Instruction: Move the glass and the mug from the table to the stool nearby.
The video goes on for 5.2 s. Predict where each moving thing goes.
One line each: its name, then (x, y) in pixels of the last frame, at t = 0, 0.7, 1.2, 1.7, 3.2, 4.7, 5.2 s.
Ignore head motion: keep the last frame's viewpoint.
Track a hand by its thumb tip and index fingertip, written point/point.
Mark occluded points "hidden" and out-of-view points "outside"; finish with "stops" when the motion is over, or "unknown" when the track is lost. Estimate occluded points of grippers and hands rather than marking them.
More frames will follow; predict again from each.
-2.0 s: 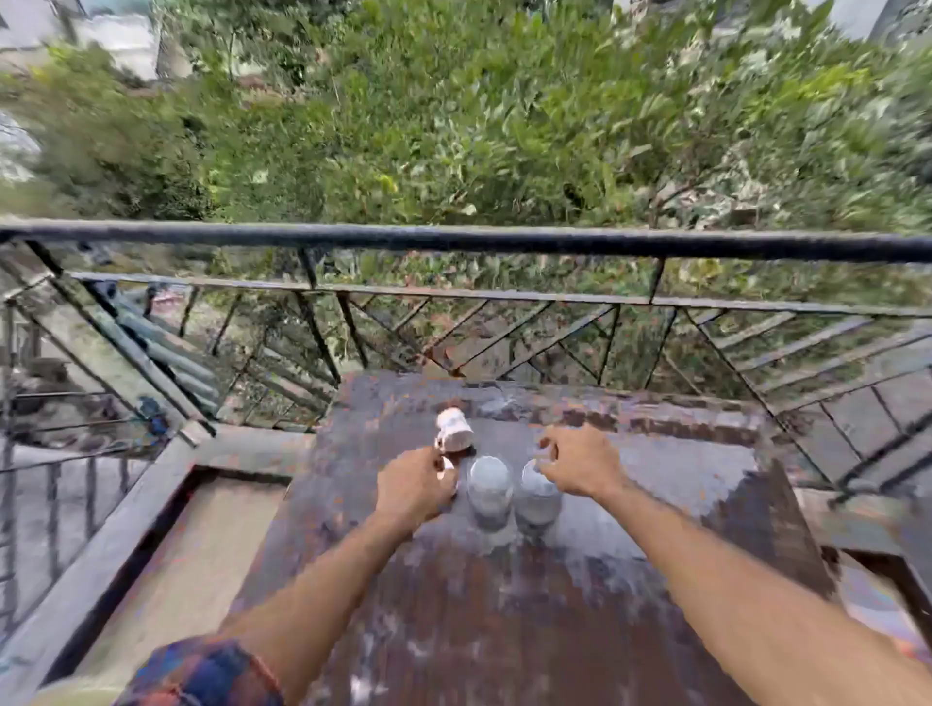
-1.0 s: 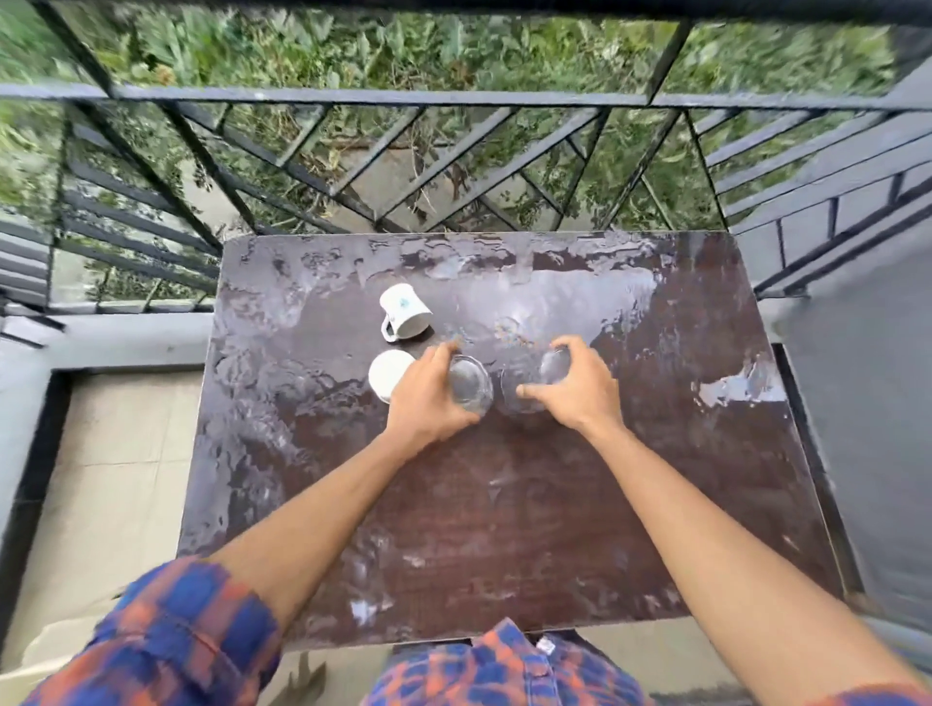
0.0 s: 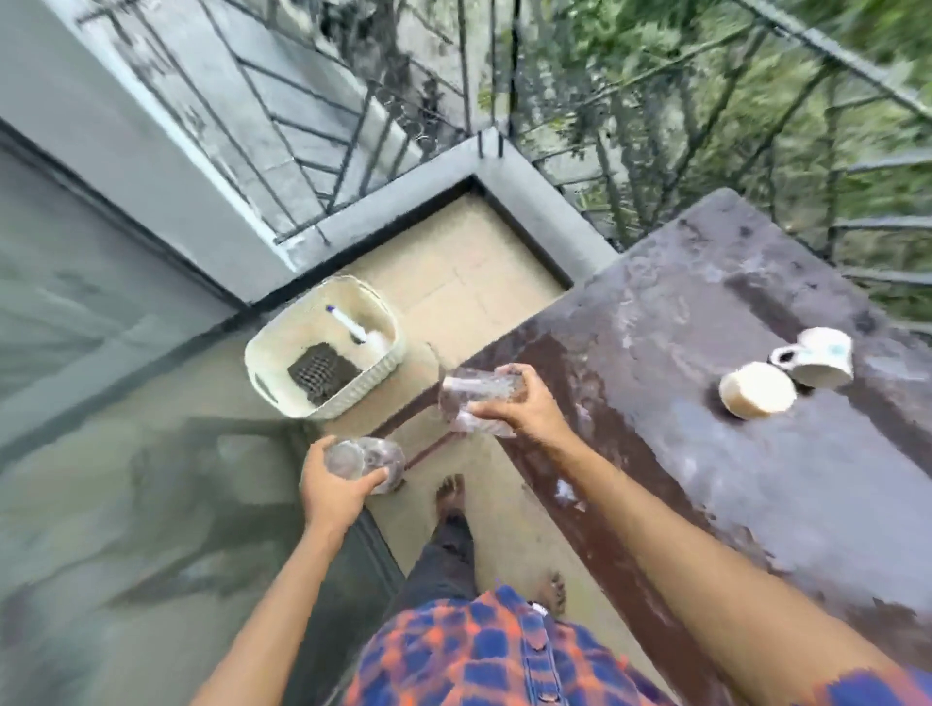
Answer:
clear drinking glass: (366, 463) (339, 435) (330, 417) (329, 417) (326, 407) hidden (323, 406)
clear drinking glass: (479, 400) (386, 388) (378, 380) (372, 384) (352, 387) hidden hidden
left hand: (390, 474)/(342, 445) (353, 445)/(327, 419) (341, 431)/(318, 404) (342, 429)/(311, 399) (343, 415)/(306, 391) (754, 430)/(742, 364) (764, 419)/(761, 363)
right hand: (468, 413)/(496, 380) (387, 405)/(382, 372) (391, 393)/(375, 364) (384, 400)/(368, 368) (367, 406)/(347, 369) (848, 408)/(864, 405) (786, 346)/(831, 346)

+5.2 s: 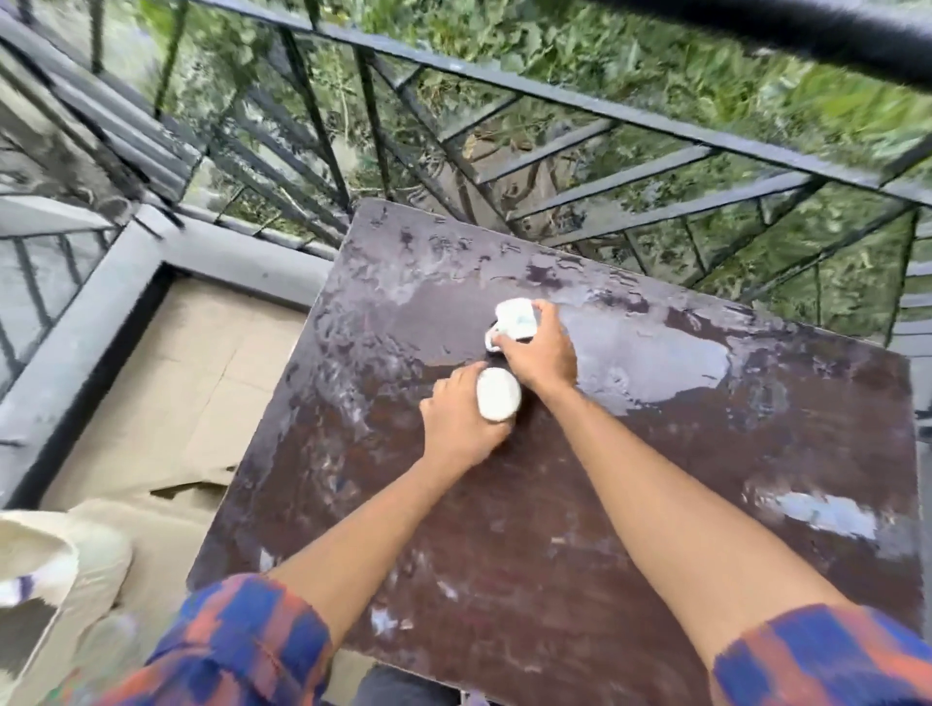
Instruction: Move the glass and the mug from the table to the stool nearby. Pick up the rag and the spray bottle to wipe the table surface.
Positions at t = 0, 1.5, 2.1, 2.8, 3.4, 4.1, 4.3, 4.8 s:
round white cup: (498, 395) (84, 668) (92, 652) (77, 659) stops
white mug with handle: (514, 322) (128, 591) (138, 573) (132, 580) stops
dark checkered rag: (39, 632) (39, 632) (39, 632) (39, 632) (39, 632) (52, 620) (48, 626) outside
white spray bottle with blue nozzle: (20, 590) (20, 590) (20, 590) (20, 590) (20, 590) (33, 585) (27, 587) outside
left hand: (512, 419)/(483, 365) (123, 661)/(58, 664) (128, 651)/(63, 661) (90, 669)/(29, 691) outside (16, 655)/outside (3, 662)/outside outside
right hand: (492, 337)/(527, 310) (128, 617)/(143, 565) (148, 596)/(146, 557) (154, 587)/(140, 552) (11, 608)/outside (43, 598)/outside (31, 610)/outside outside

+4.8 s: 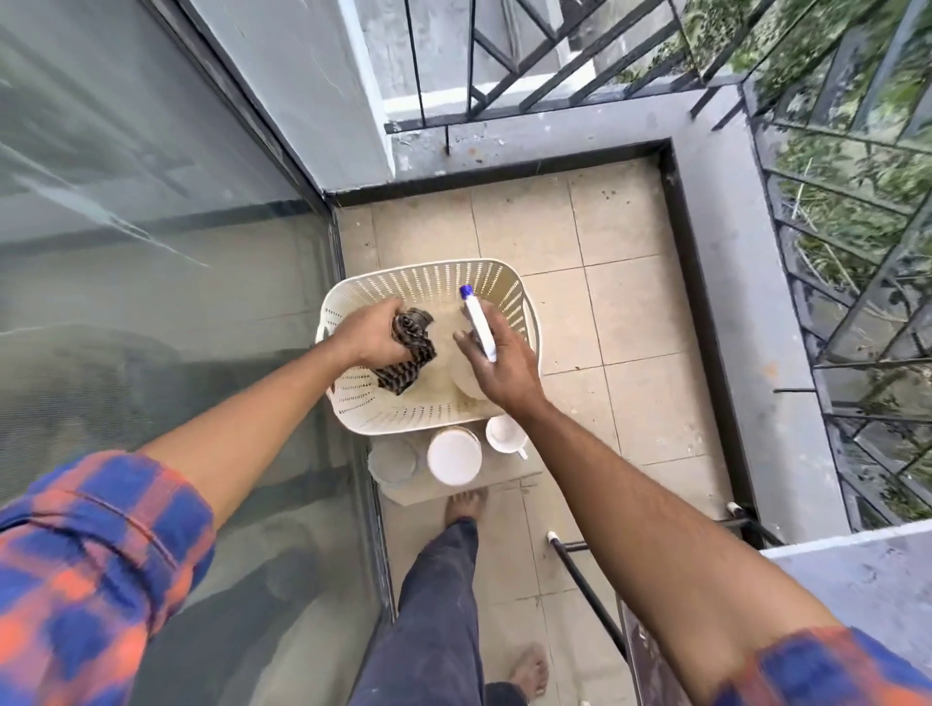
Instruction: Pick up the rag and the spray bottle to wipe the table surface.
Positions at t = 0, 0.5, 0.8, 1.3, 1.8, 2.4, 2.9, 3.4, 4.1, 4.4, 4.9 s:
dark checkered rag: (406, 349) (460, 315) (711, 468) outside outside outside outside outside outside outside outside
white spray bottle with blue nozzle: (475, 345) (627, 388) outside outside outside outside outside outside outside outside outside
left hand: (406, 353)/(402, 317) (467, 322)/(468, 294) (728, 488)/(726, 444) outside outside outside outside outside outside outside outside
right hand: (456, 331)/(469, 307) (710, 285)/(671, 320) outside outside outside outside outside outside outside outside outside

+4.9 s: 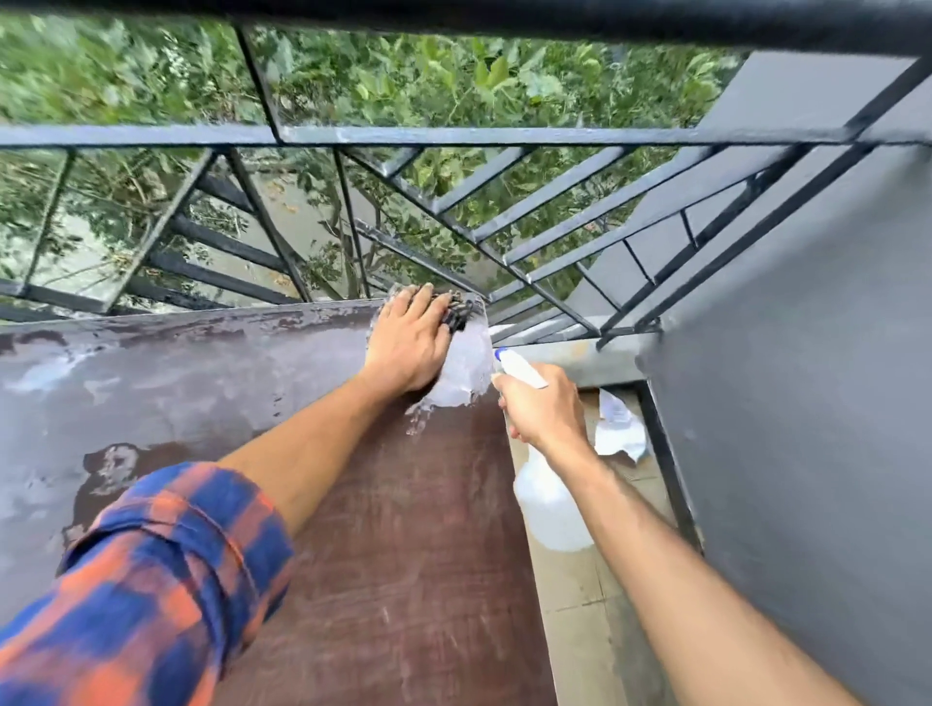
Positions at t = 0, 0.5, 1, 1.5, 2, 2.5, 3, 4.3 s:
dark checkered rag: (434, 313) (136, 338) (450, 316) (472, 386) (104, 402) (329, 423) (476, 460) (112, 614)
white spray bottle with blue nozzle: (548, 476) (489, 476) (558, 481) (556, 538) (478, 548) (516, 584) (562, 642) (396, 703)
left hand: (445, 325)/(440, 301) (166, 348)/(141, 326) (476, 332)/(470, 304) (493, 426)/(498, 397) (121, 420)/(106, 394) (369, 442)/(354, 404) (500, 518)/(511, 482) (177, 614)/(152, 578)
right hand: (493, 375)/(488, 392) (437, 388)/(444, 405) (512, 383)/(512, 396) (514, 428)/(515, 449) (423, 438)/(422, 459) (465, 467)/(466, 492) (527, 514)/(524, 516) (333, 570)/(340, 589)

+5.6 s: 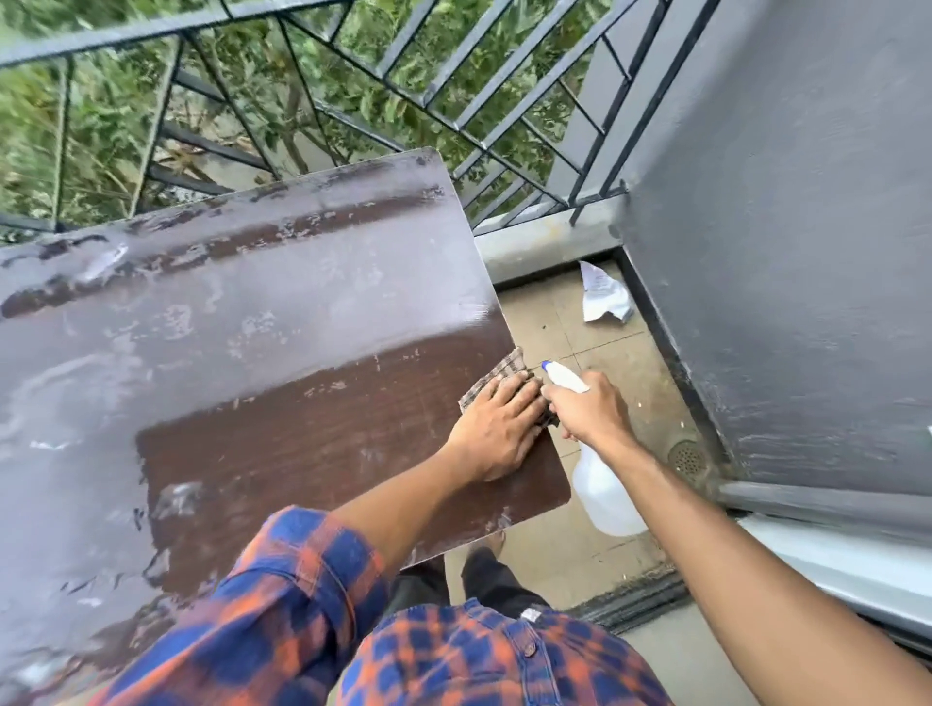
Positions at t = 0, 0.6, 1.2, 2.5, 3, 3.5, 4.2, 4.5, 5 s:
dark checkered rag: (508, 384) (261, 450) (302, 507) (504, 506) (298, 587) (214, 617) (449, 517) (519, 483) (523, 460)
white spray bottle with blue nozzle: (601, 470) (519, 475) (531, 501) (582, 601) (440, 628) (388, 638) (513, 627) (584, 578) (595, 492)
left hand: (537, 429)/(537, 398) (289, 472)/(267, 440) (353, 493)/(315, 480) (498, 563)/(531, 524) (289, 637)/(329, 593) (221, 666)/(250, 614) (455, 568)/(486, 524) (533, 533)/(551, 494) (546, 489)/(552, 458)
right hand: (549, 390)/(557, 412) (444, 419)/(457, 434) (455, 445)/(472, 457) (559, 503)/(556, 521) (400, 528)/(403, 553) (337, 553)/(347, 565) (490, 523)/(489, 543) (562, 482)/(559, 502) (560, 410)/(565, 431)

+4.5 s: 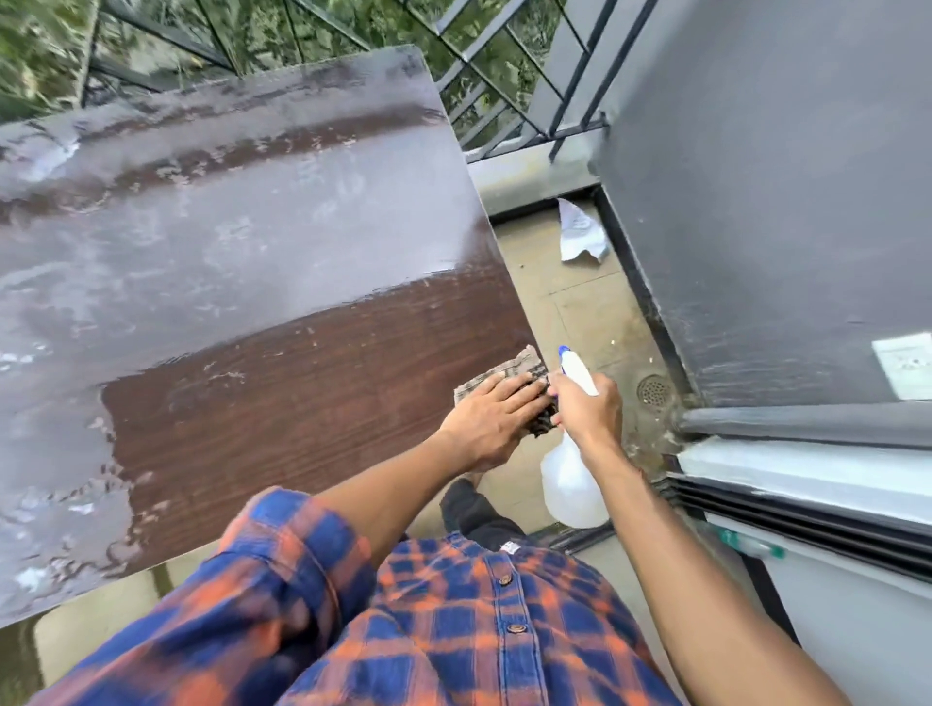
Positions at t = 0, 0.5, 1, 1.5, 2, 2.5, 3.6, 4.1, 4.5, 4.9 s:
dark checkered rag: (510, 387) (514, 365) (445, 181) (407, 75) (258, 93) (107, 154) (163, 210) (280, 205) (482, 234) (339, 240)
white spray bottle with blue nozzle: (572, 461) (584, 387) (549, 296) (503, 190) (458, 183) (425, 193) (420, 231) (494, 263) (573, 302) (545, 325)
left hand: (523, 432)/(540, 398) (537, 389)/(541, 364) (457, 197)/(461, 182) (417, 73)/(418, 62) (258, 94)/(250, 82) (134, 145)/(100, 139) (177, 217)/(159, 206) (319, 206)/(284, 190) (506, 259)/(506, 236) (356, 261)/(341, 236)
right hand: (554, 378)/(551, 397) (553, 312)/(557, 332) (519, 227)/(523, 246) (472, 121)/(481, 139) (412, 118)/(420, 136) (368, 126)/(379, 146) (361, 162)/(356, 175) (442, 193)/(457, 214) (535, 230)/(535, 243) (492, 252)/(502, 275)

